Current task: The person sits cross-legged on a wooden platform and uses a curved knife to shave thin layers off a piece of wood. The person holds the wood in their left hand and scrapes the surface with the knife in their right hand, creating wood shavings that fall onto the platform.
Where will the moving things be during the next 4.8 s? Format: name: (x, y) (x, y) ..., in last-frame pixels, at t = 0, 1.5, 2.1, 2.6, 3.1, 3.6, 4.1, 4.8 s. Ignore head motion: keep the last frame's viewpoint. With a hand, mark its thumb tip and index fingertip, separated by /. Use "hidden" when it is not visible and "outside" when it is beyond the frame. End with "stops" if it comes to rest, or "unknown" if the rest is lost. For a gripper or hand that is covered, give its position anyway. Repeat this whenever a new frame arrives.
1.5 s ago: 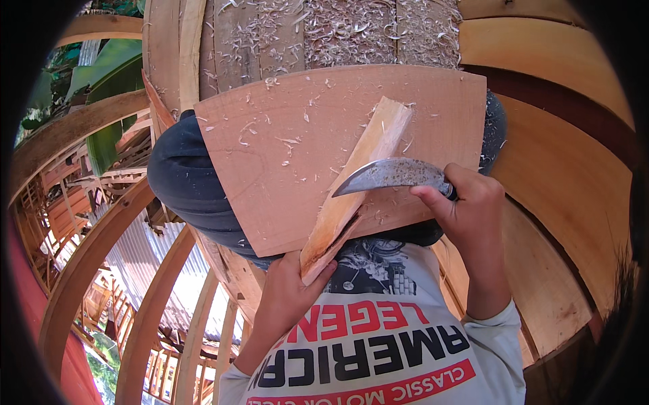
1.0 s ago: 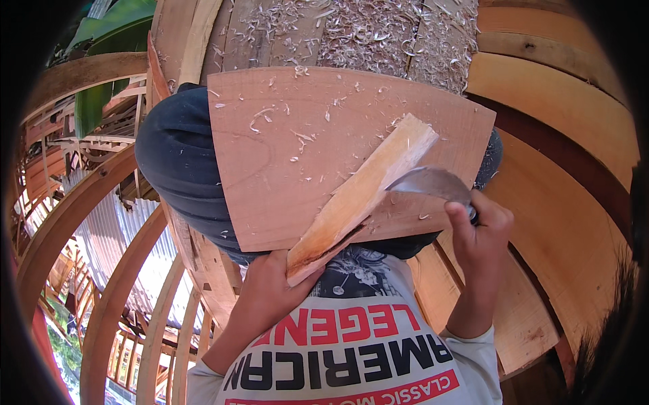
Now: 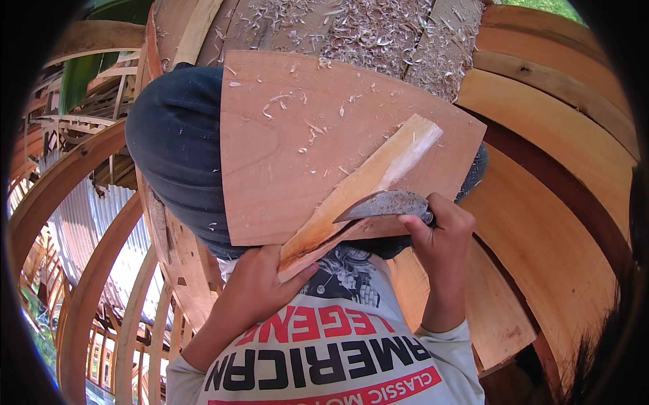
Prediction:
curved knife: (392, 204) (379, 234) (430, 192) (337, 237) (348, 222) (361, 233) (369, 219) (352, 236)
rough piece of wood with dark crack: (359, 194) (363, 202) (361, 193) (322, 195) (328, 186) (339, 199) (344, 193) (342, 193)
left hand: (316, 268)/(289, 251) (314, 270)/(290, 253) (325, 269)/(283, 249) (289, 279)/(257, 259) (297, 273)/(265, 241) (303, 277)/(268, 253) (310, 275)/(274, 250) (307, 276)/(268, 259)
right hand: (389, 215)/(430, 221) (375, 249)/(414, 247) (438, 201)/(458, 223) (345, 254)/(380, 248) (354, 234)/(397, 232) (364, 251)/(400, 248) (372, 230)/(414, 231) (354, 251)/(395, 249)

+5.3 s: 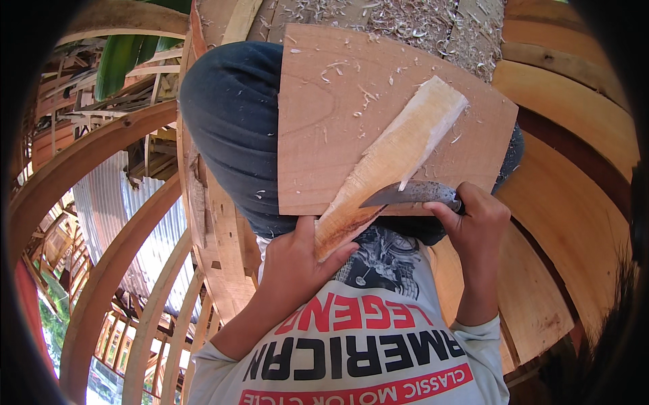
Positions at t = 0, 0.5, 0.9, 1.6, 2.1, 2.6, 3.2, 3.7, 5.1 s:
curved knife: (419, 192) (405, 203) (446, 162) (491, 131) (471, 109) (512, 128) (532, 117) (482, 110) (515, 91)
rough piece of wood with dark crack: (389, 165) (386, 179) (384, 178) (370, 175) (361, 155) (360, 15) (381, 17) (407, 65) (410, 88)
left hand: (355, 247)/(315, 225) (347, 253)/(309, 233) (348, 255)/(312, 235) (338, 250)/(307, 227) (317, 251)/(297, 256) (351, 155)/(322, 156) (368, 120)/(329, 81) (365, 163)/(342, 130) (358, 194)/(304, 173)
right hand: (423, 201)/(464, 208) (416, 214)/(444, 223) (450, 179)/(480, 193) (494, 150)/(497, 176) (478, 138)/(461, 153) (500, 132)/(488, 157) (510, 127)/(503, 150) (494, 133)/(484, 144) (529, 114)/(521, 127)

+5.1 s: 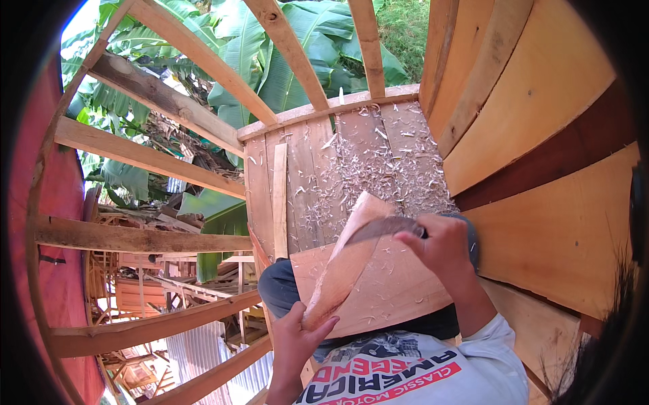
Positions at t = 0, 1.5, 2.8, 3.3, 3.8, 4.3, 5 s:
curved knife: (389, 226) (373, 242) (446, 206) (409, 253) (481, 183) (415, 235) (412, 253)
rough piece of wood with dark crack: (347, 261) (335, 266) (404, 251) (395, 254) (399, 286) (382, 280) (378, 275)
left hand: (336, 319)/(311, 315) (326, 323)/(309, 315) (385, 322)/(393, 304) (387, 333)/(382, 313) (380, 352)/(378, 332) (373, 347)/(368, 325) (366, 337)/(353, 320)
right hand: (395, 235)/(422, 233) (380, 251)/(407, 243) (424, 235)/(415, 240) (408, 262)/(427, 256) (477, 195)/(478, 211) (411, 246)/(434, 236) (407, 264)/(439, 254)

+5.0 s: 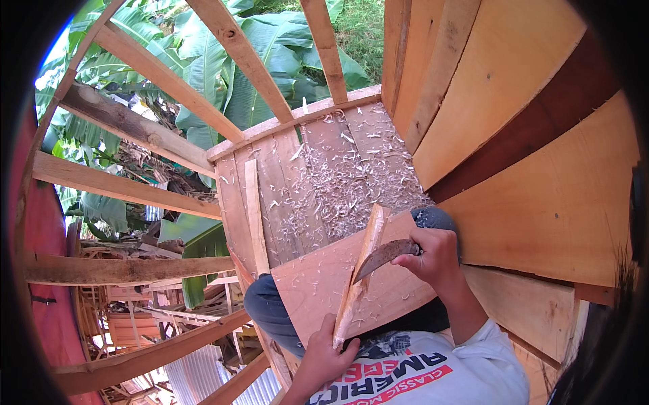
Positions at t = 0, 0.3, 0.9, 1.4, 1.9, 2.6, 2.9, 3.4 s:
curved knife: (390, 251) (381, 249) (367, 228) (376, 244) (378, 249) (390, 220) (355, 245) (402, 205)
rough piece of wood with dark crack: (360, 277) (355, 282) (336, 289) (319, 270) (341, 262) (349, 273) (331, 271) (334, 267)
left hand: (358, 340)/(342, 325) (357, 345)/(339, 332) (351, 355)/(336, 343) (331, 333)/(309, 322) (343, 328)/(315, 315) (351, 340)/(325, 323) (335, 332)/(309, 319) (335, 331)/(311, 316)
right hand: (386, 262)/(418, 249) (379, 259)/(416, 243) (376, 222)/(410, 217) (374, 252)/(393, 248) (375, 261)/(399, 250) (386, 231)/(420, 227) (369, 244)/(395, 241) (400, 229)/(403, 242)

